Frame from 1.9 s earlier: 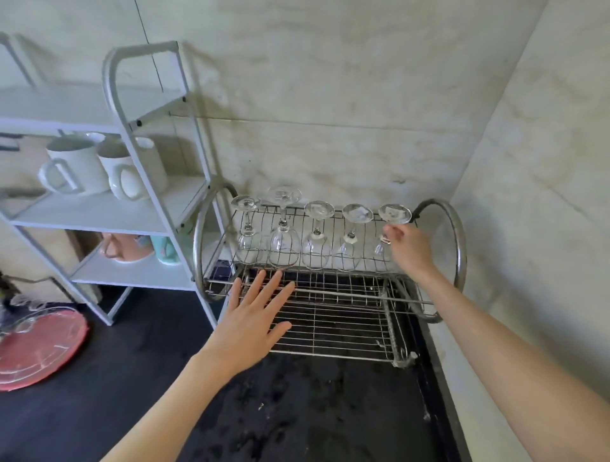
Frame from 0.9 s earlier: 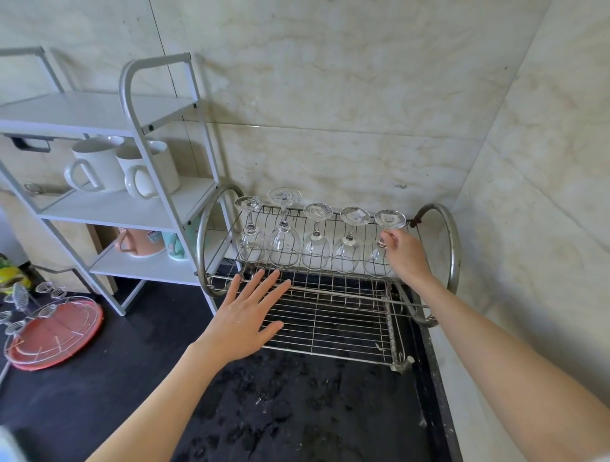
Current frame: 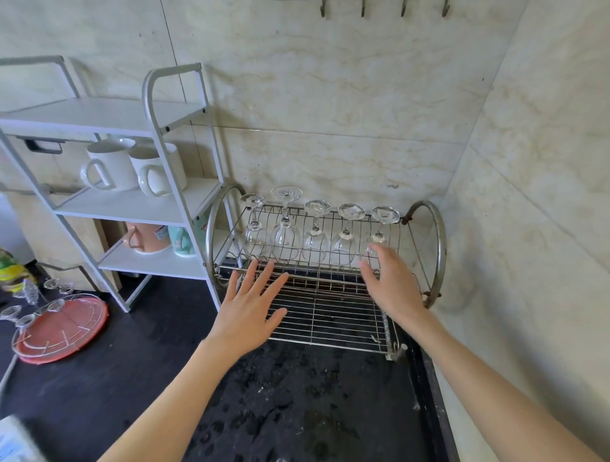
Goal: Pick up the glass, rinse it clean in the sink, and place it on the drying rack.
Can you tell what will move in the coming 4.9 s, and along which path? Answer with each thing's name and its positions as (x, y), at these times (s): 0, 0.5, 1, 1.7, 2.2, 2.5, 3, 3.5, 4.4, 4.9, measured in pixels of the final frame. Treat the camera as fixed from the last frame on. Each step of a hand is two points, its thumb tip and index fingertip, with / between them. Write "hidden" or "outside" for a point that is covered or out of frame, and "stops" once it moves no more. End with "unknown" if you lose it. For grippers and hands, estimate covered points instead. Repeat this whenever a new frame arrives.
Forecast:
left hand: (290, 304)/(286, 265) outside outside unknown
right hand: (358, 260)/(367, 241) outside/(175, 418) outside outside outside outside outside outside outside outside

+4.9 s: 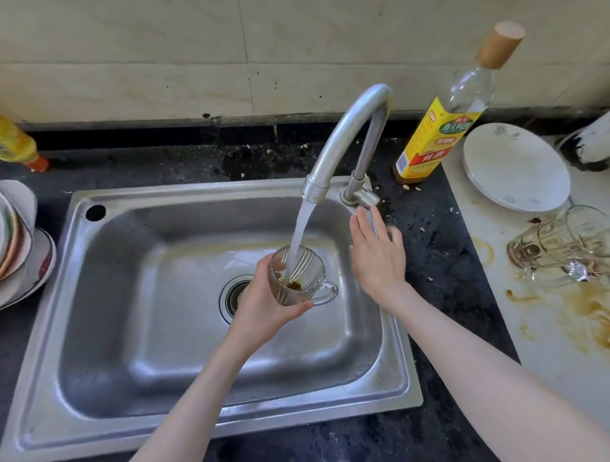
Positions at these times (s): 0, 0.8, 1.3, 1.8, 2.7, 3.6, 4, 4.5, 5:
striped glass mug: (296, 276) (298, 283) (292, 299) (286, 305) (290, 283) (295, 287) (285, 301) (285, 295) (301, 264)
left hand: (314, 304)/(286, 255) (314, 313)/(290, 263) (278, 271)/(292, 296) (286, 248)/(285, 253) (264, 254)/(292, 254) (281, 257)/(289, 260) (286, 254)/(275, 256) (278, 238)/(282, 251) (292, 233)/(277, 210)
right hand: (355, 240)/(356, 209) (320, 296)/(315, 296) (314, 275)/(318, 292) (308, 279)/(300, 293) (308, 302)/(316, 315) (318, 266)/(321, 282) (306, 269)/(299, 281) (313, 272)/(302, 281) (322, 244)/(288, 252)

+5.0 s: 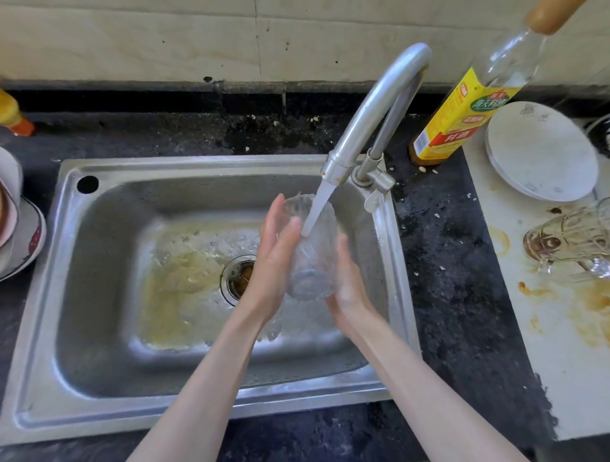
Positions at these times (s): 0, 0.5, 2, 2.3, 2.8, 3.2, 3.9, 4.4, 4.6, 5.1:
striped glass mug: (309, 248) (320, 273) (319, 266) (307, 270) (324, 260) (316, 257) (299, 250) (315, 241) (321, 244) (321, 245)
left hand: (302, 216)/(286, 190) (316, 251)/(313, 213) (295, 256)/(309, 275) (292, 267)/(293, 272) (305, 262)/(311, 247) (300, 224)/(314, 251) (320, 251)/(324, 252) (323, 222)/(341, 225) (338, 231)/(343, 232) (334, 220)/(349, 232)
right hand: (334, 229)/(296, 236) (327, 226)/(299, 236) (307, 268)/(312, 229) (293, 307)/(308, 234) (357, 235)/(314, 237) (337, 229)/(310, 231) (331, 221)/(294, 241) (354, 216)/(303, 216) (347, 226)/(313, 225) (344, 236)/(314, 231)

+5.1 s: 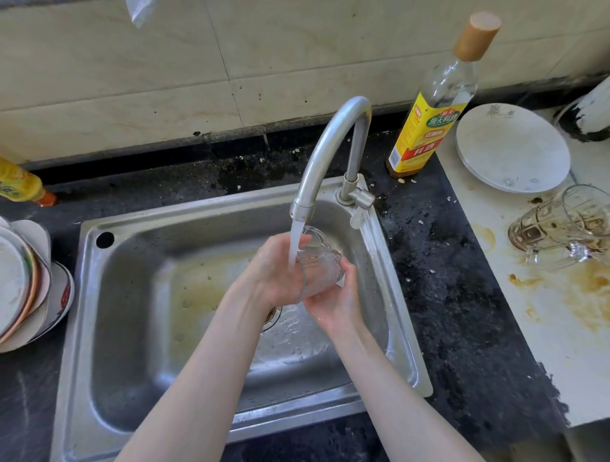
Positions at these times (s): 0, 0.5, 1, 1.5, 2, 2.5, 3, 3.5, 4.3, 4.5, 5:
striped glass mug: (313, 267) (316, 258) (310, 260) (313, 269) (318, 271) (313, 271) (309, 274) (304, 257) (302, 258) (302, 250) (300, 233)
left hand: (318, 244)/(334, 253) (308, 257)/(325, 250) (313, 252)/(319, 244) (319, 257)/(332, 249) (310, 243)/(338, 249) (333, 268)/(333, 269) (315, 268)/(321, 264) (321, 283)/(290, 226) (326, 283)/(293, 228) (327, 275)/(294, 219) (329, 252)/(292, 205)
right hand: (334, 255)/(307, 253) (343, 243)/(307, 246) (333, 239)/(299, 249) (338, 243)/(302, 247) (342, 253)/(301, 251) (340, 255)/(307, 261) (329, 253)/(301, 256) (324, 253)/(293, 258) (352, 226)/(342, 227) (363, 209)/(351, 211) (361, 216)/(351, 221)

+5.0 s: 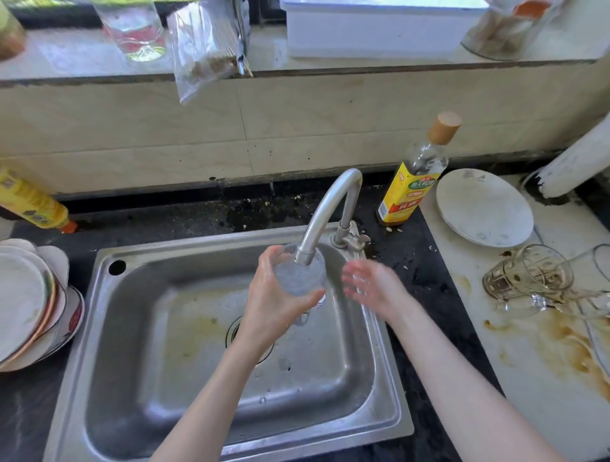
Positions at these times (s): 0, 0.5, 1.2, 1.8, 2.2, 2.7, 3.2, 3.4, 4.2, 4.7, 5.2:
striped glass mug: (299, 273) (302, 308) (285, 335) outside hidden hidden hidden hidden hidden hidden hidden
left hand: (323, 291)/(293, 249) (313, 318)/(278, 291) (299, 368)/(275, 323) outside/(357, 350) outside unknown
right hand: (352, 260)/(343, 264) (317, 290)/(305, 304) (279, 339)/(301, 303) (362, 415)/(399, 371) outside unknown

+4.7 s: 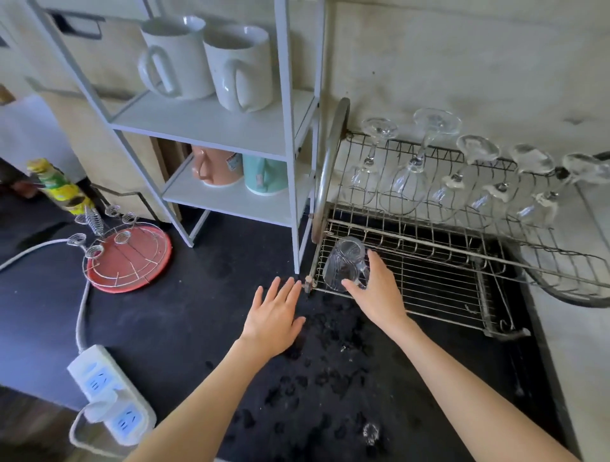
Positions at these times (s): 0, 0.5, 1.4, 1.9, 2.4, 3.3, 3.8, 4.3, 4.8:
striped glass mug: (345, 264) (296, 356) hidden hidden hidden hidden hidden hidden hidden
left hand: (303, 312)/(298, 273) outside outside outside outside outside outside outside outside
right hand: (341, 279)/(367, 248) outside/(210, 440) outside outside outside outside outside outside outside

